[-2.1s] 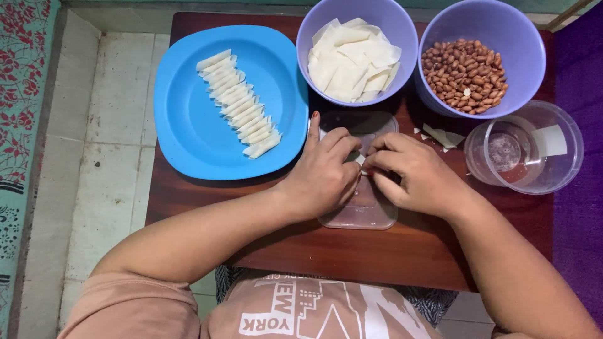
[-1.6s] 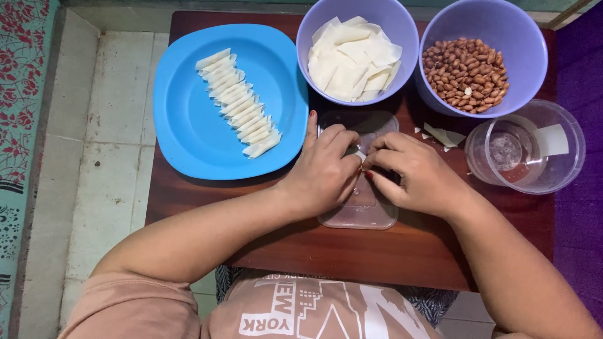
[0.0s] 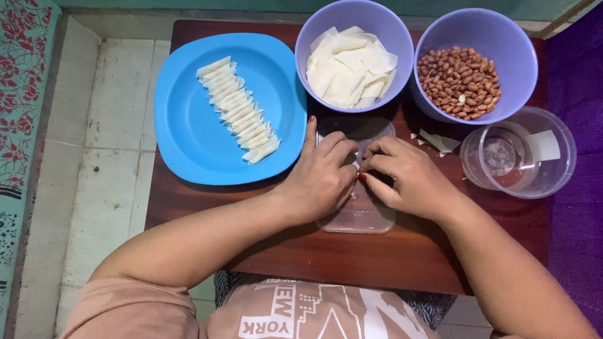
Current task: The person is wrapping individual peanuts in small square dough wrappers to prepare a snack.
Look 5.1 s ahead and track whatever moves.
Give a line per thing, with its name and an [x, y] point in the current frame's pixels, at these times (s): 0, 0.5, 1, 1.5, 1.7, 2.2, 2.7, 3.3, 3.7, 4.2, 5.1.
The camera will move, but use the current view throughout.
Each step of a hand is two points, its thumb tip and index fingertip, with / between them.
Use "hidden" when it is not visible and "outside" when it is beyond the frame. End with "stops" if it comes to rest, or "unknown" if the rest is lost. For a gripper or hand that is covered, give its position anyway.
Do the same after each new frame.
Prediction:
rolled white dough wrapper: [358, 167] [360, 171] [357, 164] [359, 167] [362, 168] [361, 177] [361, 171] [362, 171] [358, 169] [351, 172] [274, 131]
left hand: [355, 172]/[351, 168] [354, 171]/[351, 166] [355, 166]/[351, 162] [353, 162]/[351, 156] [358, 170]/[355, 165] [352, 184]/[354, 186] [355, 183]/[357, 168] [353, 174]/[368, 165] [348, 173]/[361, 154] [348, 177]/[354, 144] [268, 133]/[285, 112]
right hand: [367, 178]/[367, 171] [369, 173]/[364, 166] [363, 173]/[363, 167] [371, 168]/[360, 158] [364, 173]/[356, 157] [362, 180]/[357, 171] [366, 172]/[363, 169] [362, 176]/[361, 179] [364, 180]/[361, 161] [362, 178]/[360, 174] [365, 172]/[360, 164]

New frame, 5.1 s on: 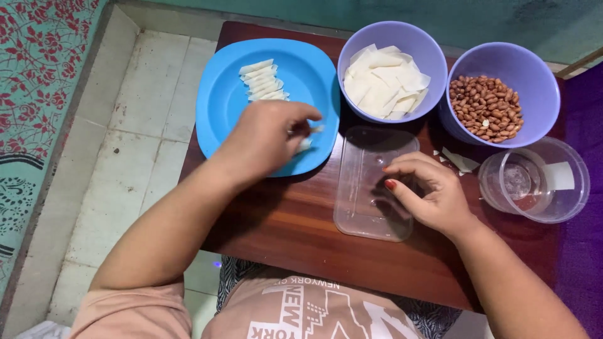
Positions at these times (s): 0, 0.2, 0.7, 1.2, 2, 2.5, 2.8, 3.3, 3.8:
rolled white dough wrapper: [309, 133] [290, 130] [290, 132] [290, 135] [291, 137] [292, 135] [291, 136] [293, 137] [293, 140]
left hand: [303, 134]/[322, 116] [282, 141]/[293, 125] [283, 146]/[295, 125] [283, 145]/[297, 128] [286, 146]/[299, 129] [282, 139]/[294, 125] [288, 147]/[292, 141] [290, 150]/[298, 148] [282, 143]/[294, 133]
right hand: [389, 183]/[386, 175] [384, 184]/[382, 178] [382, 185]/[382, 184] stops

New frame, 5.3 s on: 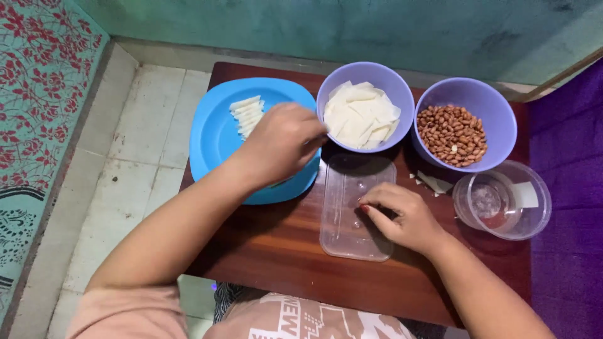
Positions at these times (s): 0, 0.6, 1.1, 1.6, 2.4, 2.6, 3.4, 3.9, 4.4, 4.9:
square white dough wrapper: hidden hidden [372, 185] [363, 207] [363, 213] [363, 211] [367, 209] stops
left hand: [322, 137]/[322, 139] [360, 99]/[357, 97] [352, 198]/[349, 194] [369, 270]/[362, 225] [366, 253]/[350, 208] [372, 275]/[370, 229] [366, 249]/[359, 215] [352, 231]/[354, 214] [357, 233]/[361, 206] [354, 224]/[367, 193]
right hand: [366, 207]/[362, 204] [368, 205]/[362, 203] [379, 191]/[377, 188] [386, 194]/[364, 195] [398, 196]/[382, 204] [384, 217]/[362, 199] [395, 214]/[382, 202] [497, 144]/[490, 127] [478, 133]/[470, 124] [439, 168]/[432, 159]

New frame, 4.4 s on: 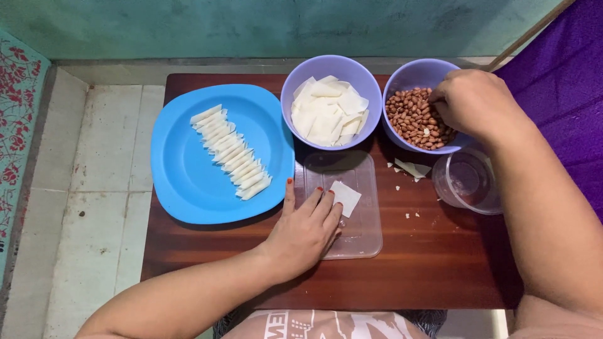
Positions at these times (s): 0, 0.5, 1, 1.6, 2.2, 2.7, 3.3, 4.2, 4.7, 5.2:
left hand: [339, 230]/[339, 201] [334, 221]/[341, 188] [328, 215]/[341, 186] [336, 217]/[337, 205] stops
right hand: [445, 106]/[436, 98] [410, 150]/[401, 142] [349, 211]/[347, 212] [347, 211]/[344, 208] [346, 214]/[345, 208] [349, 210]/[346, 207] [349, 212]/[346, 207] [348, 213]/[348, 207] [355, 210]/[347, 203] [355, 210]/[348, 204]

